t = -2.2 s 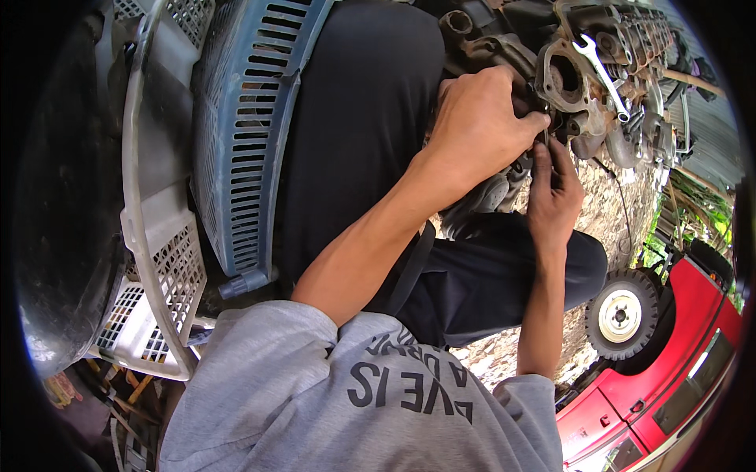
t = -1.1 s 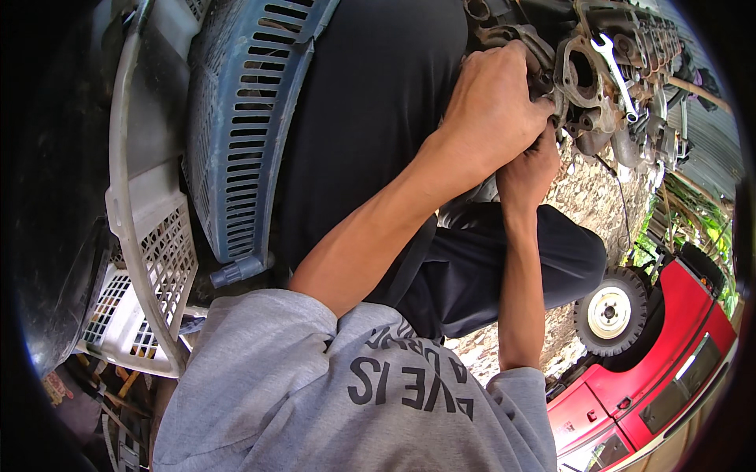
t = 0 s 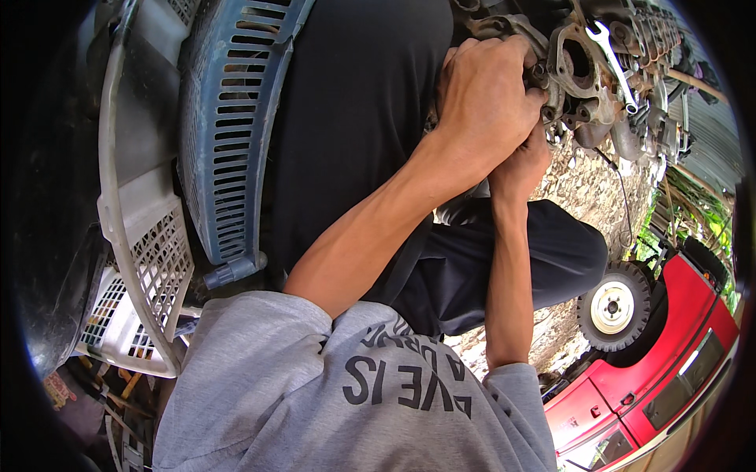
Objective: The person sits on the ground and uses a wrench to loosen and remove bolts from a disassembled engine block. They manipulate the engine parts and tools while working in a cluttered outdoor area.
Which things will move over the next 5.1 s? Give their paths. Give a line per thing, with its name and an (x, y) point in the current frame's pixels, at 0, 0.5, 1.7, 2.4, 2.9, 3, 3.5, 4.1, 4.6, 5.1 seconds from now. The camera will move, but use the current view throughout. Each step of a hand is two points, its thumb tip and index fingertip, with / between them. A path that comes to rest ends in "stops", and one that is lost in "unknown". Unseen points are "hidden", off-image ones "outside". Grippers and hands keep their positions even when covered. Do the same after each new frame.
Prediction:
small silver combination wrench: hidden (550, 112) (545, 117) (535, 130) (541, 143) (542, 146) (547, 159) (518, 117) (532, 97) (538, 94)
left hand: (537, 90)/(523, 63) (550, 102)/(524, 67) (535, 97)/(513, 60) (542, 94)/(529, 62) (530, 75)/(517, 49) (522, 71)/(508, 53) (506, 138)/(501, 125) (505, 52)/(503, 44) (523, 74)/(513, 61) (544, 87)/(524, 62)
right hand: (497, 113)/(514, 102) (532, 117)/(529, 119) (541, 123)/(531, 132) (522, 129)/(499, 135) (451, 110)/(462, 103) (452, 118)/(462, 111) (567, 172)/(566, 160) (514, 131)/(513, 126) (504, 114)/(514, 112) (515, 116)/(525, 111)

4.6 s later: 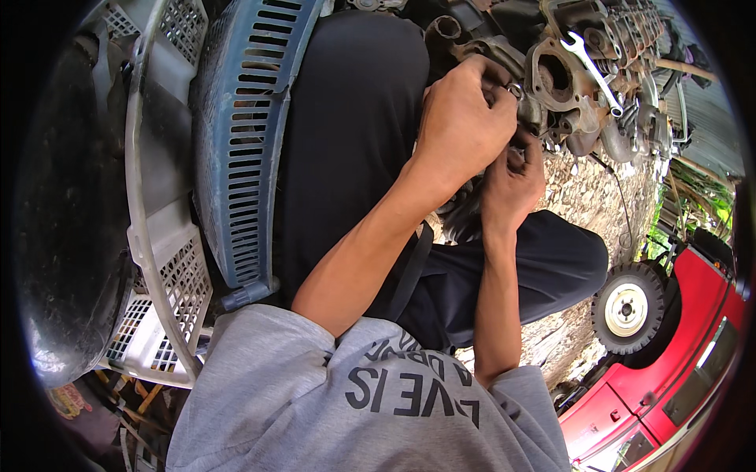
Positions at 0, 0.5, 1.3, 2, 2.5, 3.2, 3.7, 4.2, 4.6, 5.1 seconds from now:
small silver combination wrench: (519, 114) (524, 111) (535, 132) (600, 159) (597, 165) (560, 180) (548, 176) (507, 131) (497, 115) (499, 114)
left hand: (506, 95)/(497, 82) (527, 105)/(507, 83) (506, 103)/(503, 83) (502, 98)/(498, 88) (489, 90)/(484, 80) (473, 53)/(467, 53) (487, 80)/(478, 74) (487, 81)/(477, 57) (502, 92)/(485, 63) (503, 93)/(487, 62)
right hand: (494, 134)/(504, 130) (505, 135)/(514, 128) (539, 158)/(544, 148) (600, 183)/(591, 169) (591, 180)/(584, 165) (568, 180)/(559, 171) (553, 194)/(543, 170) (505, 164)/(507, 151) (498, 148)/(501, 138) (499, 143)/(505, 134)

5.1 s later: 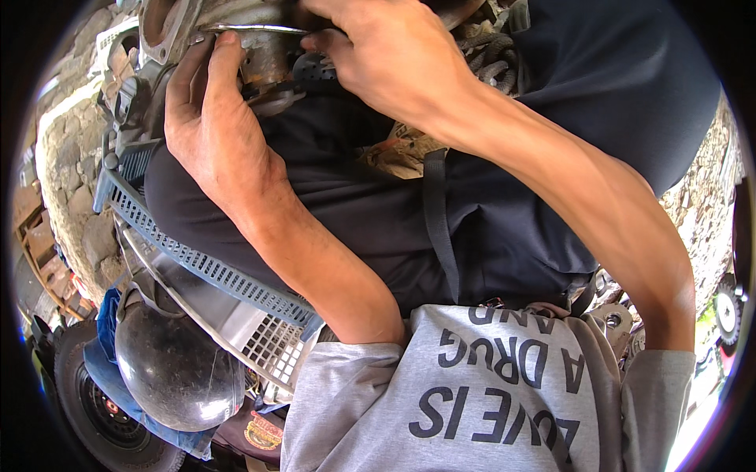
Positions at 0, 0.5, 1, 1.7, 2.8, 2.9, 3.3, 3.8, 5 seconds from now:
small silver combination wrench: (278, 29) (265, 22) (232, 33) (277, 36) (271, 41) (272, 38) (274, 38) (273, 34) (277, 62)
left hand: (230, 38)/(211, 39) (217, 45)/(205, 42) (215, 55)/(208, 46) (246, 29)/(217, 36) (244, 22)/(210, 43) (242, 22)/(207, 45) (244, 23)/(210, 47) (234, 21)/(205, 43) (208, 57)/(217, 40)
right hand: (336, 29)/(327, 15) (337, 8)/(329, 1) outside (326, 47)/(331, 42) (316, 52)/(314, 44) (321, 49)/(319, 43) (327, 46)/(332, 45) (323, 38)/(326, 36) (346, 68)/(358, 37)

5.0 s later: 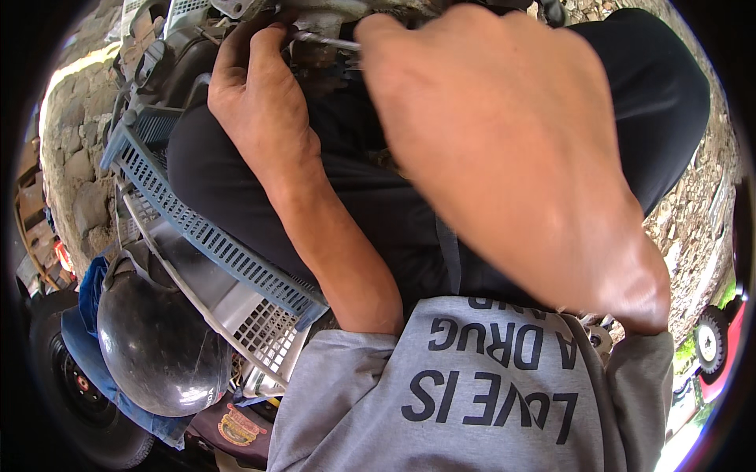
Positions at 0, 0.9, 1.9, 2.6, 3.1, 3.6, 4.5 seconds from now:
small silver combination wrench: (347, 45) (324, 27) (358, 47) (330, 26) (293, 16) (377, 31) (325, 33)
left hand: (267, 26)/(277, 13) (296, 16)/(270, 19) (281, 35)/(292, 20) (302, 13)/(277, 14) (289, 33)/(285, 24) (285, 15)/(280, 16) (298, 17)/(273, 18)
right hand: (408, 65)/(423, 42) (357, 46)/(360, 37) (415, 84)/(417, 68) (354, 48)/(358, 31) (347, 48)/(343, 26) (407, 47)/(422, 41) (354, 54)/(349, 40)

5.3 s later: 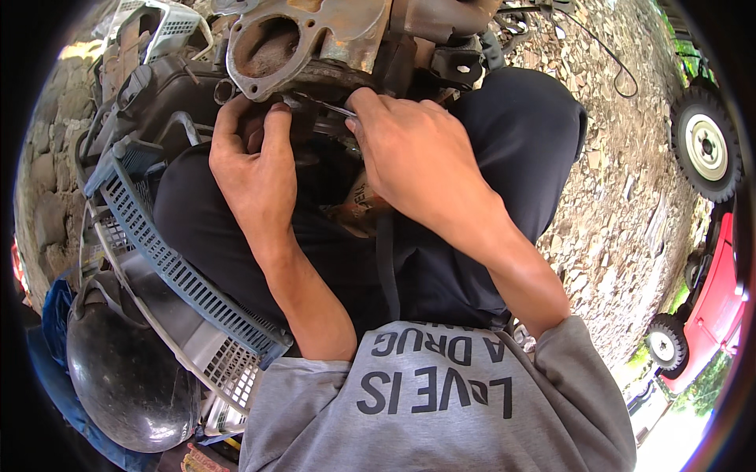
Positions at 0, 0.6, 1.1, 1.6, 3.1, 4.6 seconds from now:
small silver combination wrench: (339, 110) (299, 111) (291, 104) (347, 116) (285, 107) (326, 114)
left hand: (276, 103)/(267, 93) (259, 100)/(250, 89) (262, 111)/(264, 98) (283, 98)/(272, 96) (237, 105)/(250, 92) (276, 96)/(266, 90)
right hand: (359, 127)/(369, 118) (313, 131)/(318, 116) (329, 139)/(330, 130) (395, 146)/(396, 142) (320, 134)/(315, 118) (359, 141)/(356, 120)

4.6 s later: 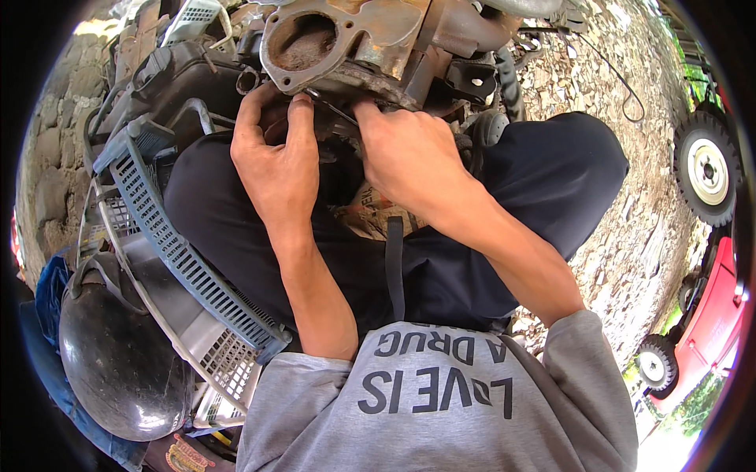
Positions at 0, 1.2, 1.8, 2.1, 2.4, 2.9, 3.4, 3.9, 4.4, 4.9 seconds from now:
small silver combination wrench: (345, 116) (336, 109) (361, 115) (373, 131) (342, 121) (333, 115) (343, 109) (374, 95) (373, 124) (423, 131)
left hand: (300, 93)/(289, 86) (319, 83)/(293, 81) (300, 97)/(301, 91) (300, 97)/(294, 94) (296, 97)/(282, 88) (319, 90)/(288, 83) (322, 85)/(292, 79) (328, 91)/(315, 79) (318, 94)/(311, 79) (318, 87)/(315, 86)
right hand: (375, 145)/(374, 124) (358, 136)/(363, 133) (357, 130)/(371, 113) (404, 158)/(403, 145) (378, 152)/(376, 133) (361, 147)/(353, 114) (372, 132)/(366, 119) (384, 113)/(398, 93) (411, 146)/(412, 136) (445, 141)/(448, 135)

